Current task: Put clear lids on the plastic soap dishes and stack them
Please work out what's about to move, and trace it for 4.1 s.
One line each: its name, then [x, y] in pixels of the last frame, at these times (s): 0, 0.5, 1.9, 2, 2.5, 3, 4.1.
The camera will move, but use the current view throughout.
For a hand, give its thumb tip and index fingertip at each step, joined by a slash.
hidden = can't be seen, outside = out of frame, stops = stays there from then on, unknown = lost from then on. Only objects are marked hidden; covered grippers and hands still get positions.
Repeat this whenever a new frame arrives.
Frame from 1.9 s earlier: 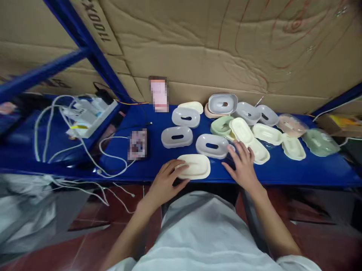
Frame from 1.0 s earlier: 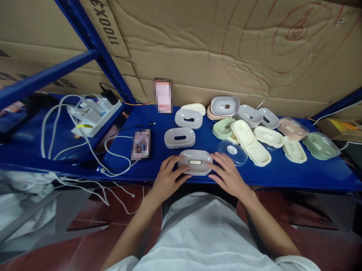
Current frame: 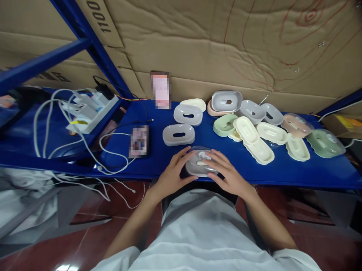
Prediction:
gray slotted soap dish: [200, 164] [200, 163] [175, 135] stops
clear plastic lid: [201, 160] [200, 160] [175, 132] stops
gray slotted soap dish: [179, 135] [179, 135] [197, 157] [196, 155] [204, 158] [203, 159] [202, 161]
cream soap dish base: [246, 129] [246, 129] [247, 129] [243, 129] [208, 172] [204, 161] [203, 162]
cream soap dish base: [261, 151] [261, 151] [261, 151] [261, 151] [261, 151] [265, 149] [255, 141]
left hand: [196, 177]/[195, 153] [195, 175]/[195, 156] [187, 169]/[188, 163] [185, 167]/[185, 162] [196, 172]/[197, 165] [195, 174]/[196, 168] [193, 174]/[193, 169]
right hand: [210, 174]/[202, 160] [209, 177]/[198, 166] [248, 141]/[246, 136] [246, 143]/[244, 138] [217, 174]/[217, 158] [238, 158]/[243, 143] [233, 117]/[230, 109]

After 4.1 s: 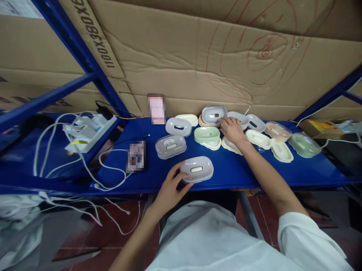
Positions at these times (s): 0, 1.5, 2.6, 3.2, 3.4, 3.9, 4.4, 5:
gray slotted soap dish: [197, 169] [195, 173] [177, 169] [168, 154] stops
clear plastic lid: hidden [194, 165] [177, 166] [168, 151] stops
gray slotted soap dish: [179, 126] [179, 126] [177, 128] [198, 169] [193, 170] [200, 163] [205, 161] [198, 167]
cream soap dish base: [213, 145] [213, 145] [213, 145] [213, 145] [211, 146] [216, 163] [205, 161] [198, 167]
gray slotted soap dish: [214, 114] [255, 132] [255, 132] [255, 132] [255, 132] [255, 132] [255, 132] [241, 130]
left hand: [189, 183]/[188, 178] [192, 184]/[187, 162] [170, 180]/[169, 167] [190, 183]/[195, 171] [187, 184]/[191, 175] [193, 177]/[197, 167] [198, 173]/[201, 166] [192, 179]/[196, 171]
right hand: [222, 128]/[219, 121] [200, 172]/[194, 159] [187, 137]/[181, 132] [216, 178]/[207, 170] [216, 156]/[212, 147] [220, 173]/[219, 157] [215, 175]/[209, 166] [244, 147]/[237, 139]

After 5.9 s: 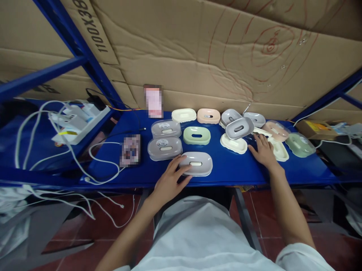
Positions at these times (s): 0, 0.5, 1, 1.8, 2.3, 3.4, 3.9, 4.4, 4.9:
gray slotted soap dish: [196, 163] [197, 164] [198, 166] [187, 162] [164, 125] stops
clear plastic lid: [254, 141] [255, 145] [198, 161] [187, 159] [164, 122] stops
gray slotted soap dish: [239, 128] [239, 128] [239, 128] [239, 128] [239, 128] [205, 163] [205, 160] [211, 158] [200, 164]
cream soap dish base: [234, 144] [234, 144] [234, 144] [234, 144] [234, 144] [228, 140] [222, 161] [212, 159] [201, 166]
left hand: [189, 175]/[193, 167] [189, 176]/[192, 168] [191, 177]/[190, 156] [179, 174]/[176, 157] [161, 133]/[153, 119] [197, 178]/[203, 167] [197, 175]/[201, 166] [204, 169]/[208, 160] [193, 176]/[194, 169]
right hand: [250, 145]/[254, 135] [257, 149]/[256, 142] [205, 172]/[203, 160] [202, 179]/[205, 159] [219, 167]/[217, 154] [221, 145]/[215, 140] [220, 172]/[224, 154] [220, 172]/[217, 163] [222, 139]/[214, 134]

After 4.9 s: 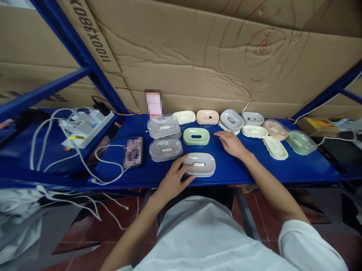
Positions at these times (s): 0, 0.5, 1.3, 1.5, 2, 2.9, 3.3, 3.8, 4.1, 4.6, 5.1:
gray slotted soap dish: [199, 164] [198, 163] [196, 161] [197, 164] [194, 167] [200, 155] [191, 129] stops
clear plastic lid: hidden [211, 120] [217, 141] [212, 153] [192, 163] [200, 153] [191, 127] stops
green slotted soap dish: [196, 136] [196, 136] [196, 136] [196, 136] [196, 136] [226, 148] [216, 153] [209, 155] [208, 154] [204, 142] [203, 142]
cream soap dish base: [184, 117] [184, 117] [184, 117] [184, 117] [184, 117] [184, 117] [184, 117] [181, 118] [186, 115] [224, 136] [223, 156]
left hand: [193, 176]/[194, 168] [193, 175]/[193, 167] [193, 175]/[193, 168] [193, 176]/[191, 159] [193, 177]/[192, 158] [196, 162]/[201, 157] [209, 171]/[212, 160] [203, 173]/[206, 163] [203, 172]/[206, 162] [202, 160]/[202, 148] [211, 175]/[216, 161]
right hand: [220, 139]/[213, 134] [213, 131]/[210, 121] [220, 150]/[221, 141] [223, 163]/[220, 152] [202, 179]/[194, 166] [228, 160]/[229, 152] [224, 142]/[218, 135] [184, 129]/[175, 114] [188, 124]/[184, 111] [222, 147]/[221, 131] [224, 154]/[219, 144]

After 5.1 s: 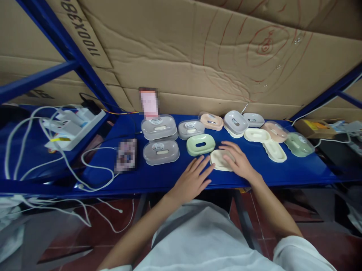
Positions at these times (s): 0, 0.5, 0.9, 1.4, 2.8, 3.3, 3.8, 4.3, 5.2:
green slotted soap dish: [201, 145] [202, 144] [202, 159] [200, 160] [197, 162] [198, 163] [198, 163] [195, 152] [192, 150]
cream soap dish base: [222, 160] [218, 164] [202, 171] [200, 164] [197, 164] hidden hidden hidden hidden
clear plastic lid: hidden hidden hidden hidden [212, 130] [198, 160] [198, 160] [196, 150] [193, 147]
left hand: [210, 179]/[215, 165] [209, 177]/[213, 174] [194, 175]/[201, 166] [194, 175]/[200, 169] [192, 174]/[195, 169] [193, 174]/[193, 159] [192, 173]/[192, 162] [191, 172]/[191, 157] [190, 170]/[186, 154]
right hand: [223, 157]/[218, 146] [211, 151]/[206, 148] [211, 171]/[202, 167] [209, 174]/[200, 167] [217, 138]/[219, 129] [207, 174]/[204, 158] [208, 174]/[203, 161] [206, 163]/[199, 151] [204, 158]/[195, 147]

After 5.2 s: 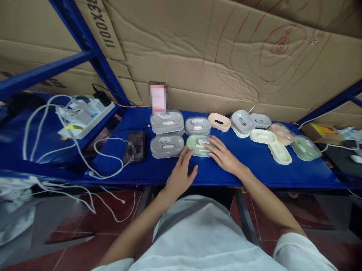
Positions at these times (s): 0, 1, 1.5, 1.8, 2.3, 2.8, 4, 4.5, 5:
green slotted soap dish: [200, 146] [199, 146] [201, 132] [199, 128] stops
clear plastic lid: [201, 143] [200, 142] [201, 129] [199, 125] stops
peach slotted soap dish: [219, 121] [219, 121] [222, 126] [223, 143] [222, 146] [210, 150] [209, 152] [212, 156] [205, 157]
gray slotted soap dish: [243, 121] [243, 121] [243, 121] [243, 121] [242, 117] [220, 126] stops
cream soap dish base: [241, 134] [241, 134] [241, 134] [241, 134] [241, 134] [244, 127] [219, 164] [213, 158] [206, 158]
left hand: [195, 166]/[193, 150] [196, 152]/[201, 145] [194, 137]/[201, 131] [206, 140]/[215, 134] [214, 153]/[215, 152] [202, 164]/[207, 158] [200, 164]/[203, 161] [204, 169]/[207, 164] [196, 166]/[200, 163]
right hand: [210, 155]/[202, 143] [208, 154]/[201, 142] [222, 135]/[220, 128] [231, 148]/[224, 142] [242, 126]/[242, 122] [238, 128]/[234, 125] [225, 169]/[219, 163] [215, 173]/[208, 165] [234, 130]/[238, 118]

